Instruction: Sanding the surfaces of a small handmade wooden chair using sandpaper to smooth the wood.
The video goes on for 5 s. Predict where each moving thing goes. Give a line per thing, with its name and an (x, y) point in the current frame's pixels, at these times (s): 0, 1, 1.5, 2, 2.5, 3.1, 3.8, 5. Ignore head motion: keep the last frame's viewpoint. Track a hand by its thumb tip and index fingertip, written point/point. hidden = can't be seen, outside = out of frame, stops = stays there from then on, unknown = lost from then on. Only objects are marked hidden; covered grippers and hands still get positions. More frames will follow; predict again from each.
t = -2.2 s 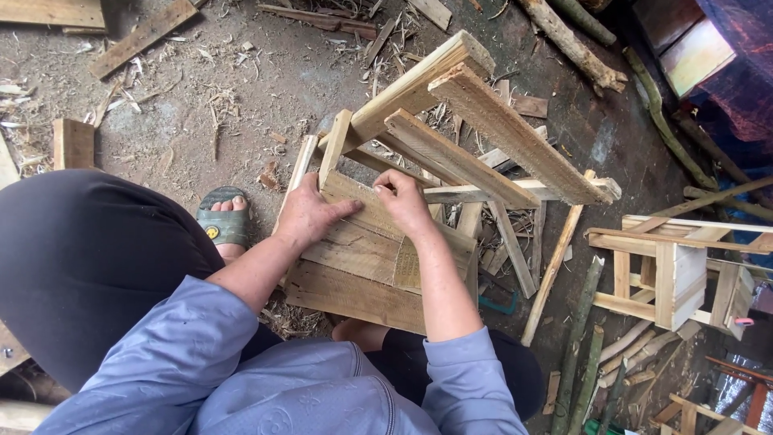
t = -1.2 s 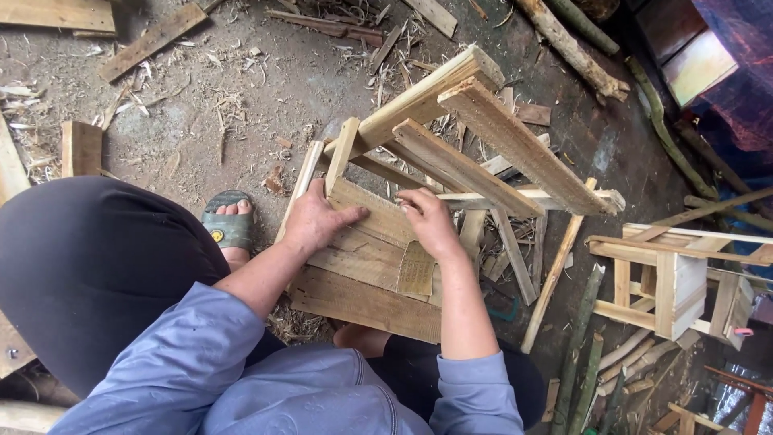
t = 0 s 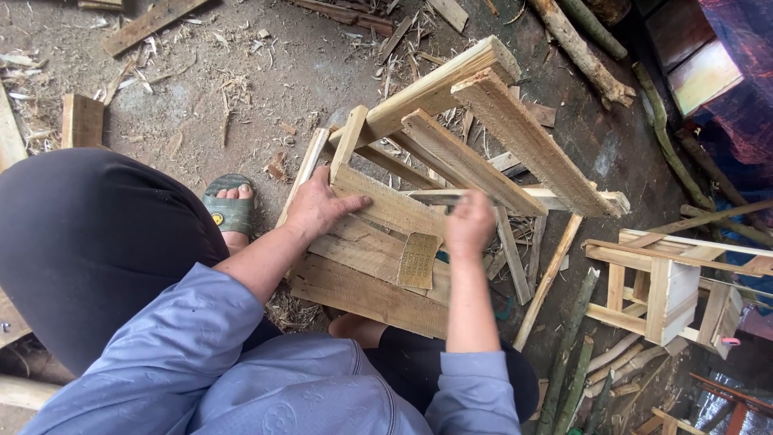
small sandpaper piece, red with tan backing: (418, 261) (418, 261) (434, 256) (426, 255) (393, 247) (427, 249) (408, 248) (425, 244)
left hand: (379, 203)/(345, 183) (377, 203)/(343, 186) (378, 201)/(343, 140) (386, 205)/(358, 138) (390, 208)/(362, 146) (383, 197)/(348, 145) (385, 203)/(339, 148) (361, 163)/(336, 115)
right hand: (457, 200)/(455, 196) (517, 236)/(518, 239) (397, 255)/(438, 229) (425, 237)/(448, 211) (411, 206)/(416, 209) (418, 256)/(441, 218) (377, 182)/(376, 174) (424, 233)/(440, 207)

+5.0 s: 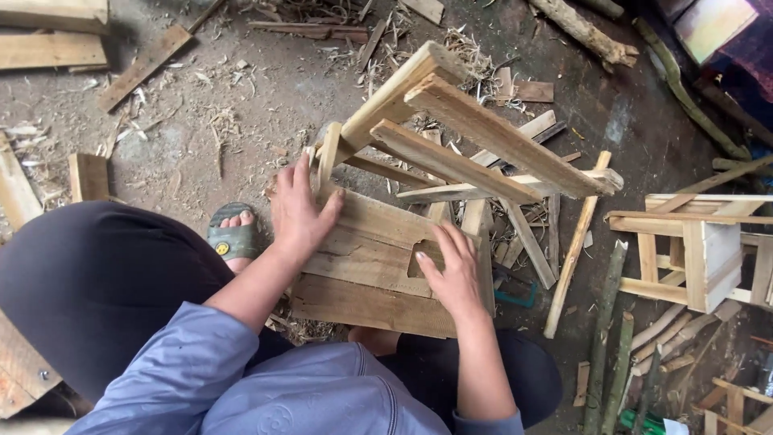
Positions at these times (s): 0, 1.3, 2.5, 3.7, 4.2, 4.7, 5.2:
small sandpaper piece, red with tan backing: (426, 260) (434, 241) (406, 250) (423, 242) (383, 201) (423, 228) (458, 252)
left hand: (343, 196)/(313, 157) (340, 198)/(322, 184) (356, 203)/(331, 180) (351, 216)/(325, 208) (358, 222)/(328, 213) (356, 226)/(326, 211) (344, 231)/(322, 211)
right hand: (417, 251)/(429, 223) (442, 262)/(455, 244) (423, 264)/(421, 242) (429, 256)/(425, 233) (393, 213)/(372, 190) (407, 225)/(399, 217) (456, 273)/(456, 245)

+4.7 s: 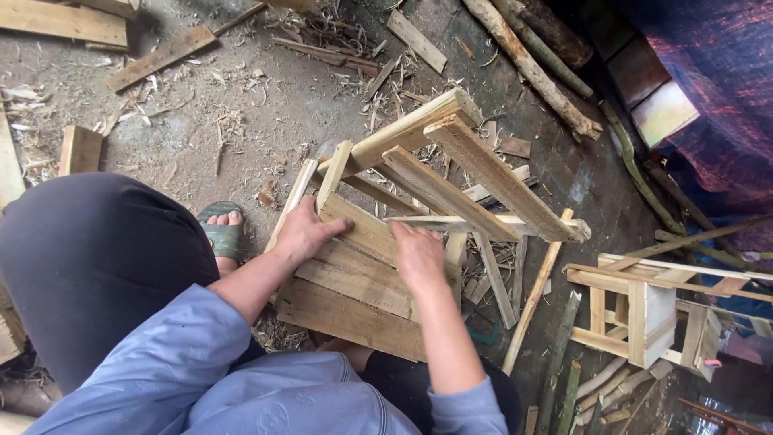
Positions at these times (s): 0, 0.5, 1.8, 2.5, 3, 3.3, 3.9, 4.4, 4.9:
small sandpaper piece, red with tan backing: (415, 243) (442, 271) (439, 263) (441, 263) (438, 232) (425, 225) (417, 223) (350, 197) (399, 200)
left hand: (359, 228)/(330, 211) (346, 231)/(325, 210) (361, 188)/(349, 190) (351, 170)/(332, 176) (355, 224)/(322, 210) (354, 220)/(323, 195) (368, 226)/(334, 192) (361, 224)/(329, 196) (359, 226)/(331, 198)
right hand: (403, 235)/(396, 228) (441, 289)/(443, 262) (439, 282)/(444, 253) (442, 283)/(444, 254) (439, 233)/(452, 208) (422, 237)/(439, 212) (416, 238)/(414, 236) (354, 214)/(352, 209) (390, 216)/(387, 225)

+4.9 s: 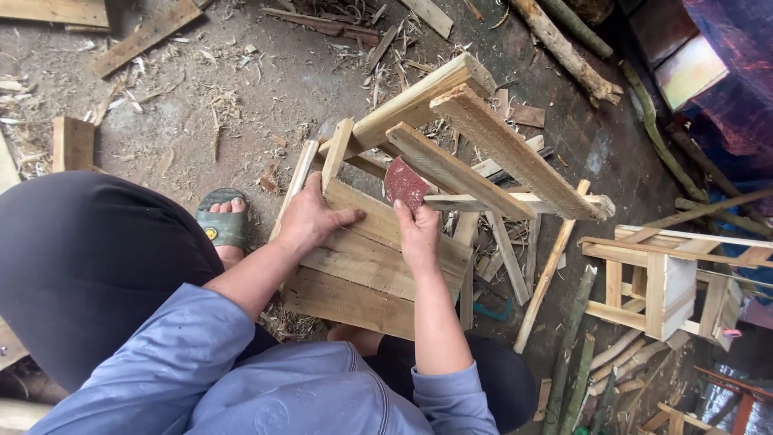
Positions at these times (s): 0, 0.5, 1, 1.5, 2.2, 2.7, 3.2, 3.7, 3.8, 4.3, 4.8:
small sandpaper piece, red with tan backing: (406, 185) (335, 177) (334, 181) (334, 184) (333, 188) (393, 204) (412, 217) (436, 248) (437, 250) (456, 243) hidden
left hand: (365, 216)/(333, 185) (364, 217)/(331, 188) (362, 216)/(331, 195) (360, 215)/(327, 194) (356, 216)/(328, 198) (360, 217)/(328, 197) (360, 218)/(327, 194) (389, 270)/(410, 231) (385, 251)/(395, 226) (353, 210)/(340, 168) (346, 227)/(323, 192)
right hand: (396, 202)/(393, 212) (355, 204)/(342, 181) (355, 203)/(343, 183) (368, 214)/(363, 197) (363, 208)/(350, 187) (397, 222)/(385, 209) (430, 235)/(423, 230) (443, 272)/(437, 252) (444, 273)/(438, 250) (451, 258)/(452, 236) (350, 215)/(349, 187)

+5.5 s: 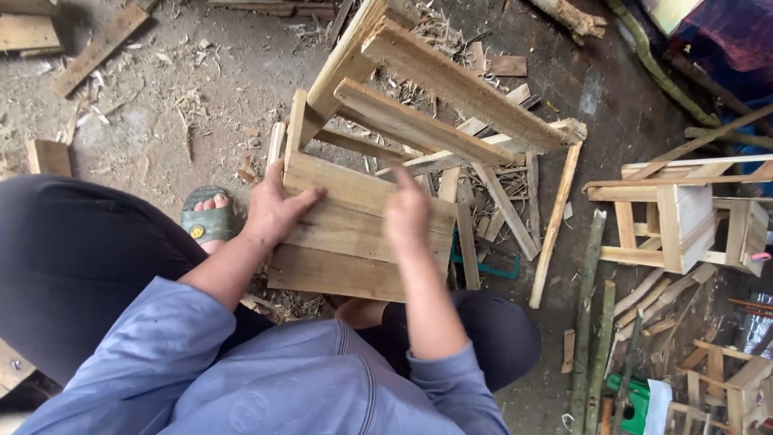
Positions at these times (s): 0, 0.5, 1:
left hand: (325, 194)/(287, 157) (370, 184)/(366, 183) (383, 149)/(382, 151)
right hand: (387, 196)/(385, 160) (423, 242)/(420, 215) (422, 241)/(420, 217)

